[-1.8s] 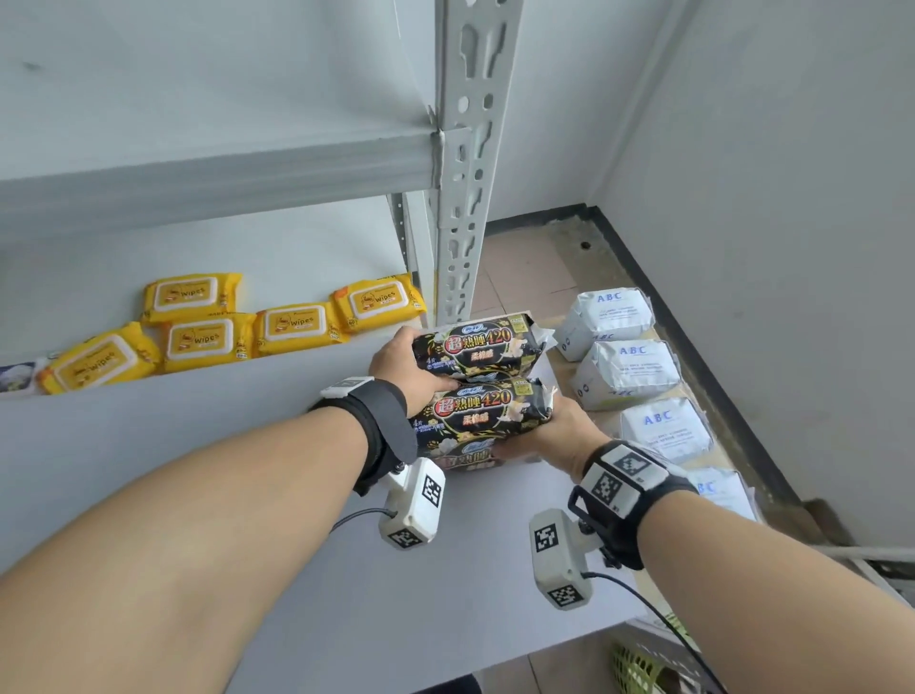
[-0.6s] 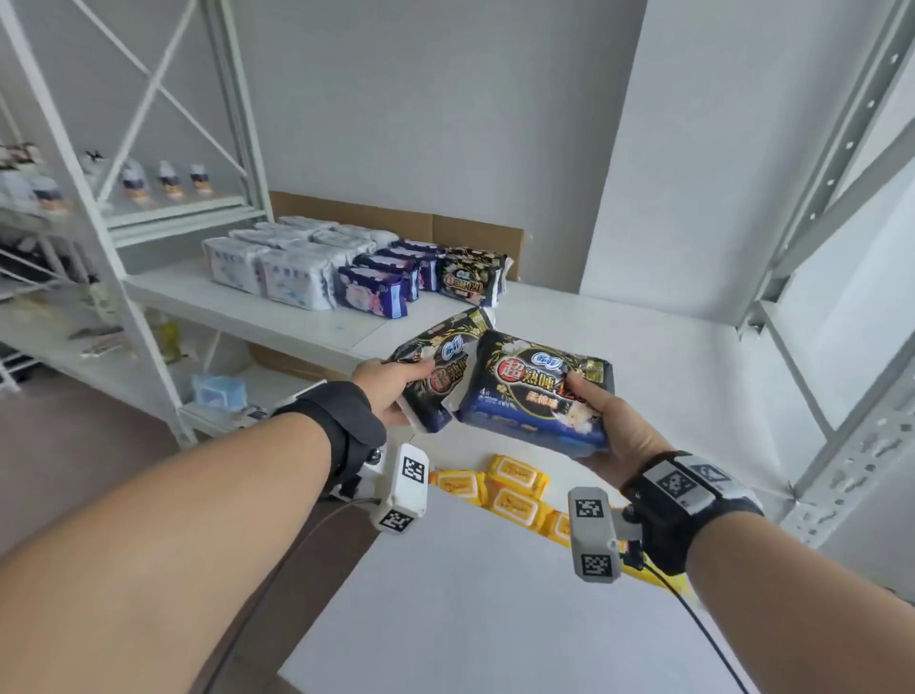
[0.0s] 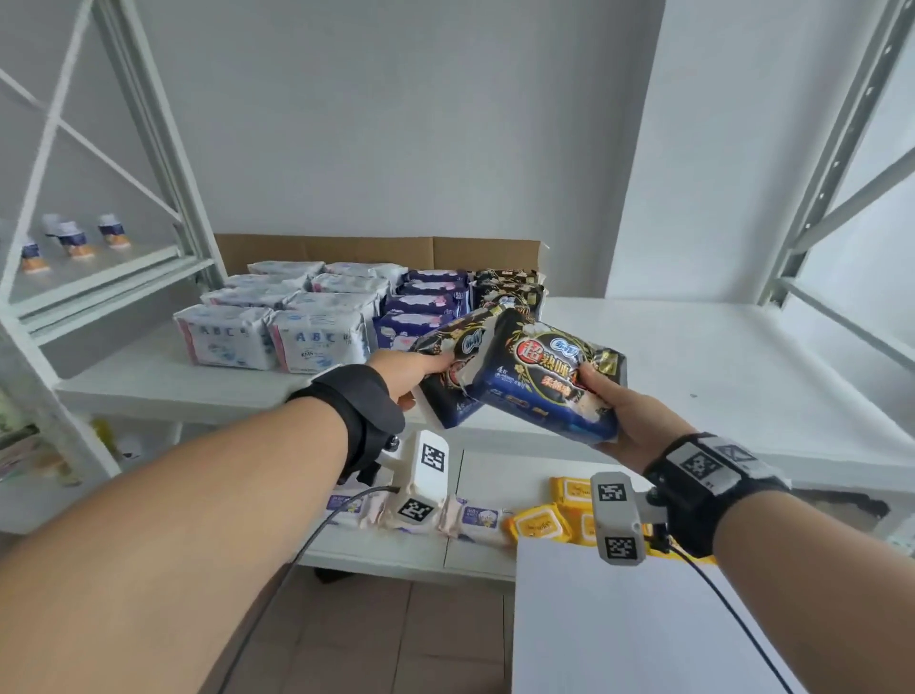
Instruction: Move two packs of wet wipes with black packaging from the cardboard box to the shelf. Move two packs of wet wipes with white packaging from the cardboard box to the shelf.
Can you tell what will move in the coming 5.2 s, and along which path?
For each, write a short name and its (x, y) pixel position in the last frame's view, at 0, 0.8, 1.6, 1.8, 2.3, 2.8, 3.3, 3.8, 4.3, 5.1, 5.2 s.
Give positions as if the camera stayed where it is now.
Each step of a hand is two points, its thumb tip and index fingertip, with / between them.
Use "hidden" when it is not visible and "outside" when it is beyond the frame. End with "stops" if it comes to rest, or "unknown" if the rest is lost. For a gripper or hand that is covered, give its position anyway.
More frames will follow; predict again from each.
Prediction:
black wet wipes pack: (455, 361) (519, 292) (514, 310) (515, 309) (528, 307) (504, 312) stops
black wet wipes pack: (550, 376) (556, 326) (505, 333) stops
left hand: (459, 352)/(436, 366) (506, 289)/(486, 270) (484, 301)/(478, 309) (483, 298)/(480, 305) (516, 287)/(520, 276) (696, 405)/(703, 380) outside outside outside outside outside
right hand: (581, 369)/(566, 382) (574, 345)/(571, 325) (530, 345)/(524, 338) (532, 345)/(527, 339) (560, 360)/(562, 347) (743, 503)/(775, 481) outside outside outside outside outside

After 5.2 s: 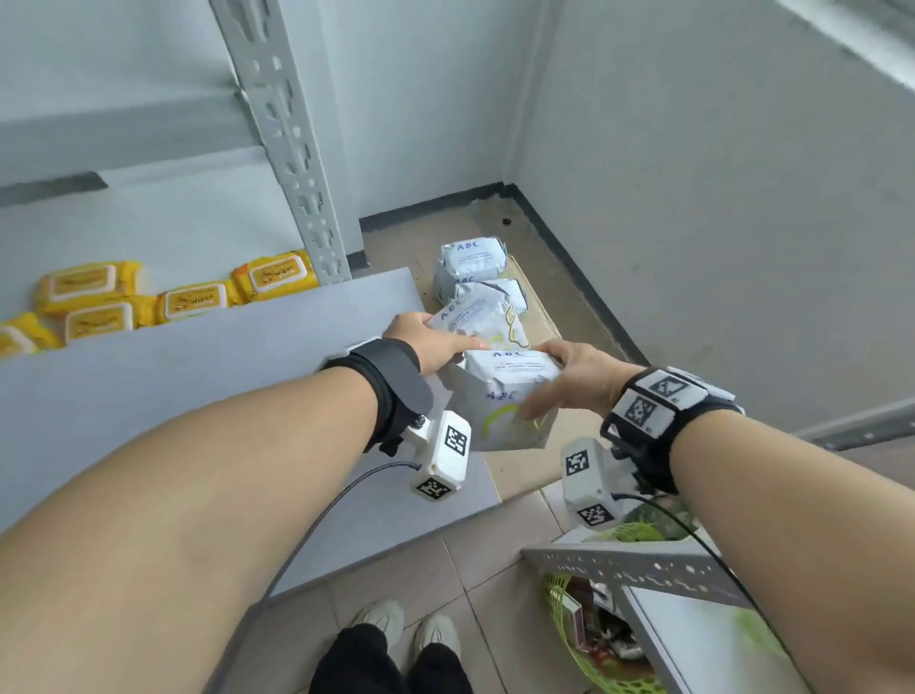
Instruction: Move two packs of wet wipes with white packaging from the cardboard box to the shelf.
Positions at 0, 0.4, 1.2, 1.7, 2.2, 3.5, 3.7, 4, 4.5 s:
white ABC wipes pack: (508, 396) (368, 238) outside hidden hidden outside outside outside outside
white ABC wipes pack: (476, 319) (256, 206) outside hidden hidden outside outside outside outside
left hand: (495, 341)/(460, 334) (272, 193)/(253, 219) unknown
right hand: (527, 418)/(518, 370) (396, 209)/(370, 231) unknown

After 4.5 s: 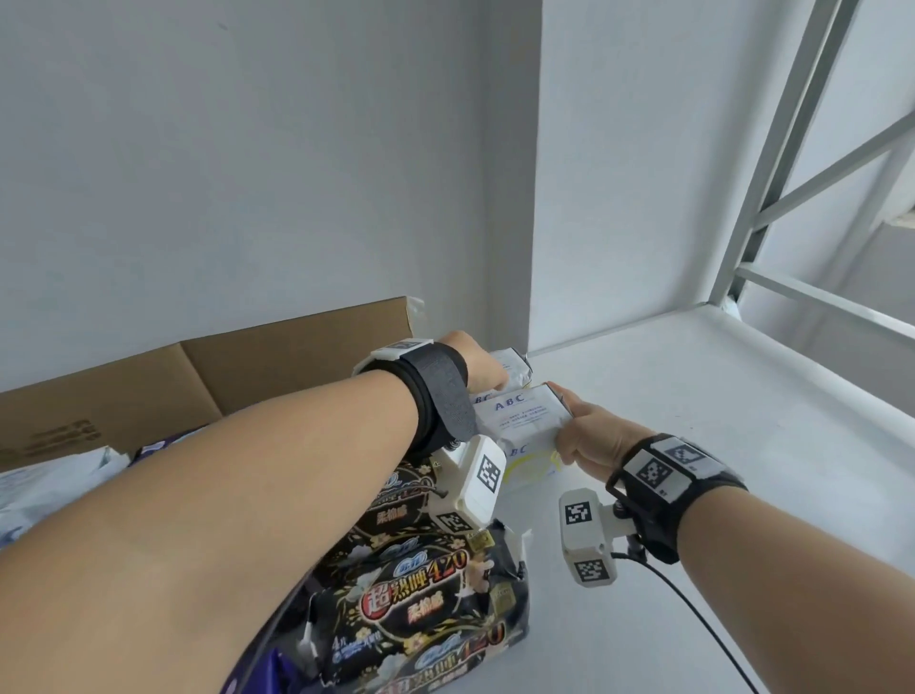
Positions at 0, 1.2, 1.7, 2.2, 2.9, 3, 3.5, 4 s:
white ABC wipes pack: (509, 369) (490, 366) stops
left hand: (496, 385)/(476, 372) outside outside outside outside outside outside outside

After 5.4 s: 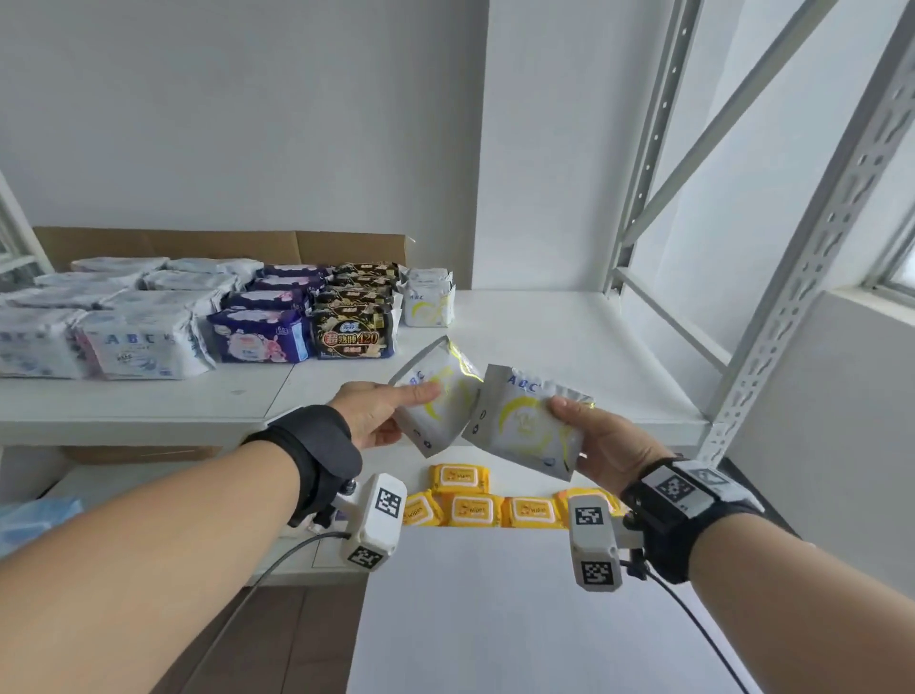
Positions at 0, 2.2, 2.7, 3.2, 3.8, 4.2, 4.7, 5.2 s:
white ABC wipes pack: (529, 421) (429, 343) (427, 339) (422, 337) (418, 333) (425, 326) stops
white ABC wipes pack: (436, 395) hidden (434, 308) stops
right hand: (548, 406)/(532, 407) (455, 353)/(445, 331) (432, 347)/(471, 301) (432, 355)/(447, 294) (424, 351)/(440, 294) (341, 335)/(351, 278) (342, 338)/(346, 289) (292, 327)/(309, 274)

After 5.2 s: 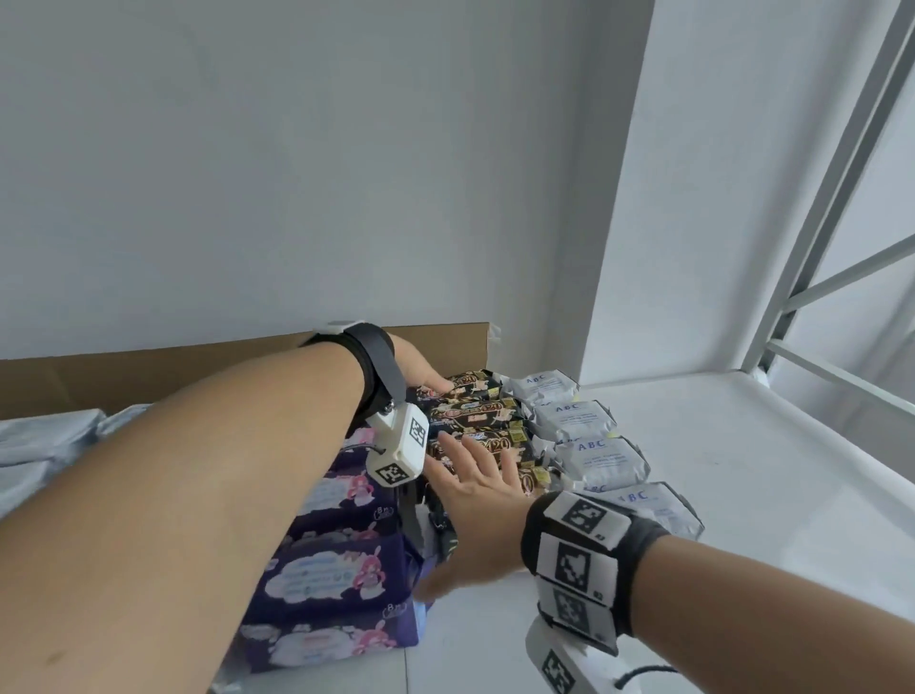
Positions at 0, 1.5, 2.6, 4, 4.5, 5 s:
left hand: (455, 391)/(422, 382) (265, 391)/(262, 363) (212, 472)/(213, 437) outside/(22, 464) outside/(19, 466) outside/(14, 458)
right hand: (415, 591)/(411, 449) (146, 624)/(91, 539) outside/(17, 583) outside outside outside

